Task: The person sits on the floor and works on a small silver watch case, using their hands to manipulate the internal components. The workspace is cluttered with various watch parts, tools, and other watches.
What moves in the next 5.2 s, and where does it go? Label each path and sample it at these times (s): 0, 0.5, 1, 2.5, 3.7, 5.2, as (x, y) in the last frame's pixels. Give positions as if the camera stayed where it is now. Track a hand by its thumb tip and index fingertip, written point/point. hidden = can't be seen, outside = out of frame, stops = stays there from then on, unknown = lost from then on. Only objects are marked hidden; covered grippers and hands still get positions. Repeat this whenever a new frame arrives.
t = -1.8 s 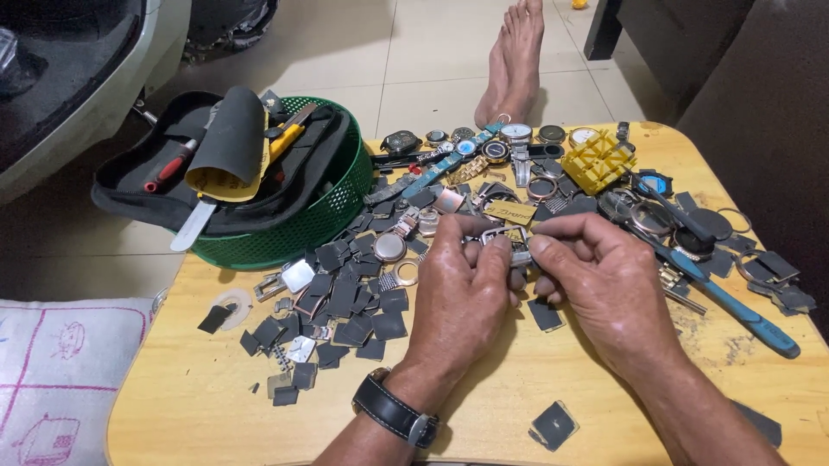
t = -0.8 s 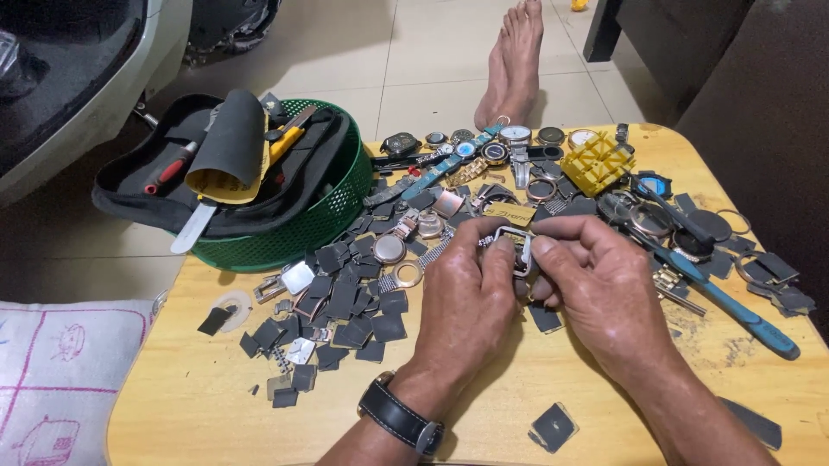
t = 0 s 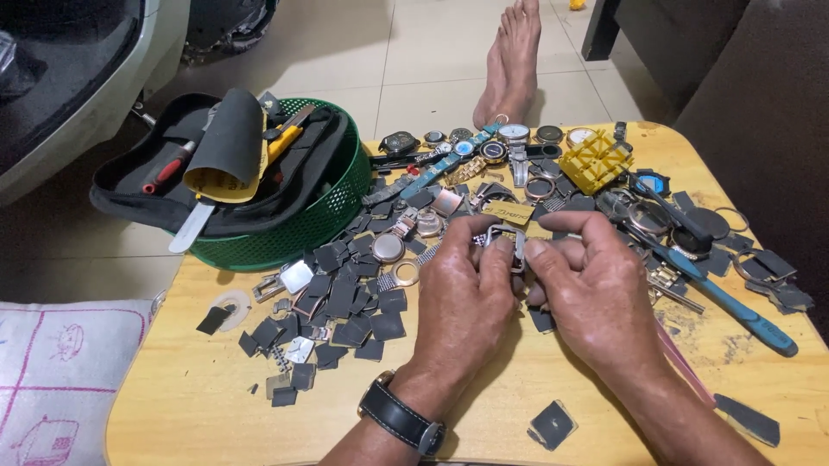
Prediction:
left hand: (505, 247)/(501, 221) (496, 239)/(490, 215) (503, 242)/(501, 216) (500, 244)/(509, 236) (488, 238)/(502, 234) (502, 237)/(505, 237)
right hand: (534, 256)/(544, 220) (545, 248)/(544, 227) (534, 254)/(533, 237) (540, 251)/(520, 228) (517, 256)/(527, 221) (536, 255)/(537, 224)

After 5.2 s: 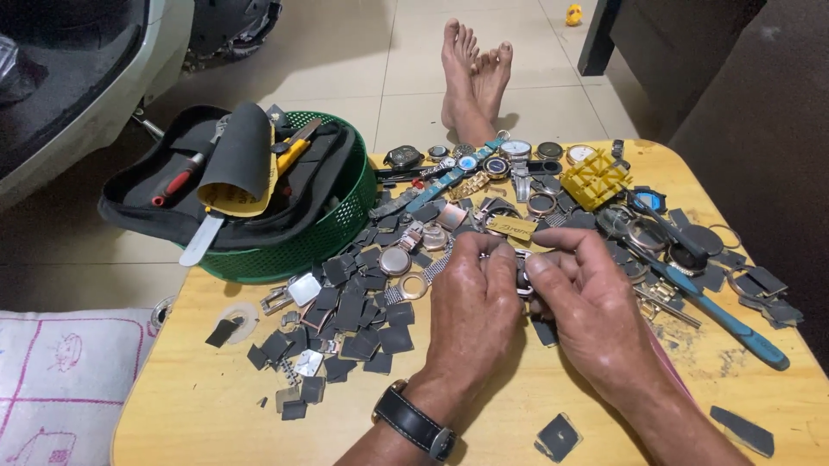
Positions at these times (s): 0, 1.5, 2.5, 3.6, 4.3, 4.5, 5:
small silver watch case: (521, 271) (518, 268) (527, 273) (533, 276) (530, 279) (528, 277) (539, 286)
left hand: (504, 252)/(506, 251) (503, 253)/(502, 251) (513, 264)/(514, 250) (518, 265)/(523, 257) (516, 265)/(524, 257) (517, 263)/(521, 253) (524, 265)/(537, 271)
right hand: (536, 269)/(536, 238) (532, 285)/(537, 261) (539, 254)/(553, 246) (544, 256)/(545, 242) stops

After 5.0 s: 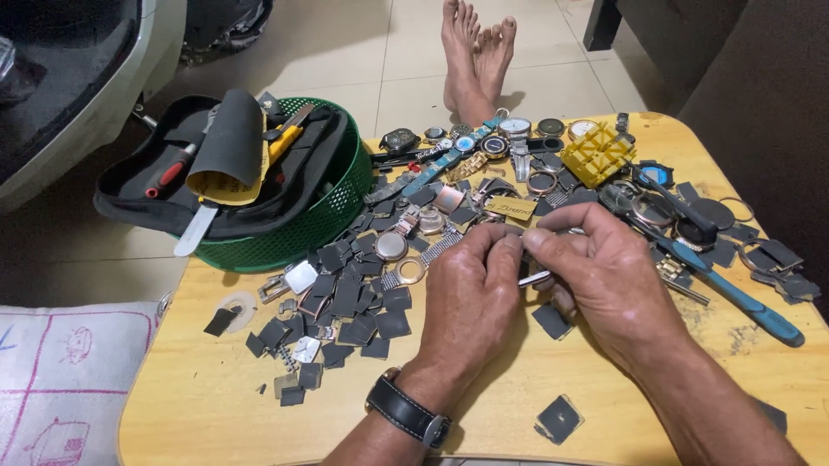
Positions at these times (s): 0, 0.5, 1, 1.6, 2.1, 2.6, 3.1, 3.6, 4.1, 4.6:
left hand: (513, 243)/(529, 249) (509, 238)/(502, 223) (510, 237)/(519, 253) (512, 239)/(515, 249) (518, 246)/(533, 230) (510, 243)/(512, 232) stops

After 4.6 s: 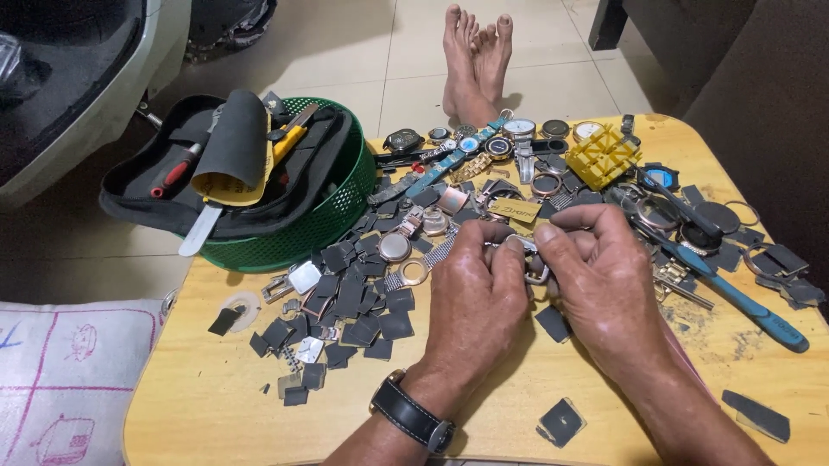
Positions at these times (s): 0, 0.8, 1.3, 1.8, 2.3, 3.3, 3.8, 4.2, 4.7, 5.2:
small silver watch case: (531, 259) (531, 258) (529, 260) (518, 254) (539, 258) (530, 267) (534, 251) (524, 261) (548, 275) (547, 273)
left hand: (516, 247)/(517, 239) (513, 245)/(514, 238) (510, 245)/(512, 239) (500, 239)/(502, 231) (520, 249)/(527, 234) (516, 242)/(510, 226) (524, 254)/(518, 234) (509, 245)/(521, 243) (532, 254)/(545, 263) (525, 251)/(525, 216)
right hand: (541, 240)/(552, 219) (557, 240)/(555, 220) (540, 246)/(550, 216) (534, 255)/(537, 229) (551, 230)/(557, 215) (542, 252)/(542, 229) (556, 240)/(565, 218) (542, 259)/(543, 227) (559, 234)/(555, 218) (555, 233)/(552, 218)

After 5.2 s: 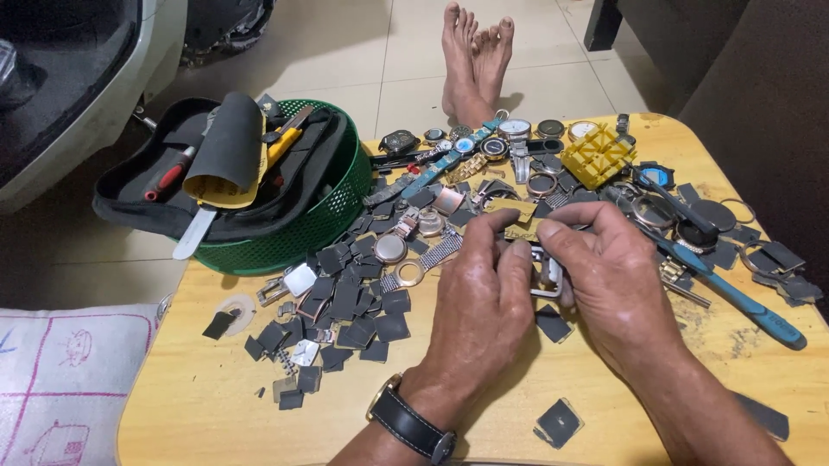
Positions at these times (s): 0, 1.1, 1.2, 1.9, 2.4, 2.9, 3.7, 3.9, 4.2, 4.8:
small silver watch case: (544, 271) (535, 262) (527, 260) (540, 269) (551, 273) (540, 263) (540, 268) (538, 266) (525, 257) (527, 250)
left hand: (521, 248)/(521, 214) (514, 247)/(529, 251) (510, 244)/(525, 244) (520, 250)/(531, 261) (528, 257)/(531, 265) (519, 249)/(523, 255) (522, 254)/(523, 256) (519, 252)/(523, 251) (510, 244)/(511, 244) (517, 247)/(520, 227)
right hand: (551, 231)/(549, 216) (553, 233)/(549, 219) (548, 246)/(543, 219) (546, 238)/(541, 218) (554, 229)/(547, 219) (551, 234)/(549, 216) (545, 236)/(547, 214) (543, 236)/(541, 215) (550, 245)/(543, 213) (545, 250)/(549, 217)

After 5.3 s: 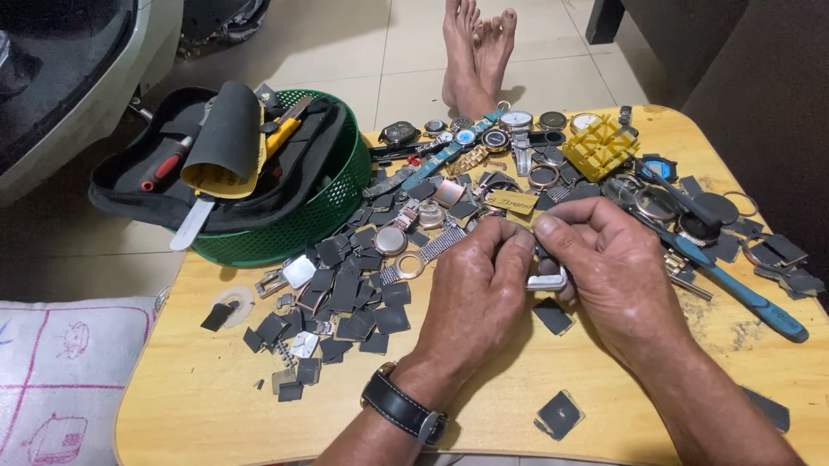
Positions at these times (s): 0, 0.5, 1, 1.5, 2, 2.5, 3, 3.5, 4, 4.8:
small silver watch case: (544, 268) (535, 242) (538, 259) (531, 255) (547, 251) (535, 255) stops
small piece of sandpaper: (542, 220) (544, 220) (543, 220) (542, 220) (541, 220) (539, 223) (527, 228) hidden hidden (531, 223)
left hand: (527, 242)/(536, 264) (521, 239)/(522, 233) (515, 240)/(532, 250) (513, 236)/(523, 234) (532, 236)/(519, 207) (519, 244)/(533, 231) (521, 242)/(525, 227) (518, 244)/(525, 244) stops
right hand: (550, 230)/(547, 216) (562, 224)/(566, 201) (553, 228)/(552, 212) (546, 242)/(546, 209) (561, 219)/(555, 204) (555, 233)/(552, 214) (550, 229)/(550, 217) (547, 232)/(546, 215) (542, 241)/(535, 228) (549, 224)/(548, 208)

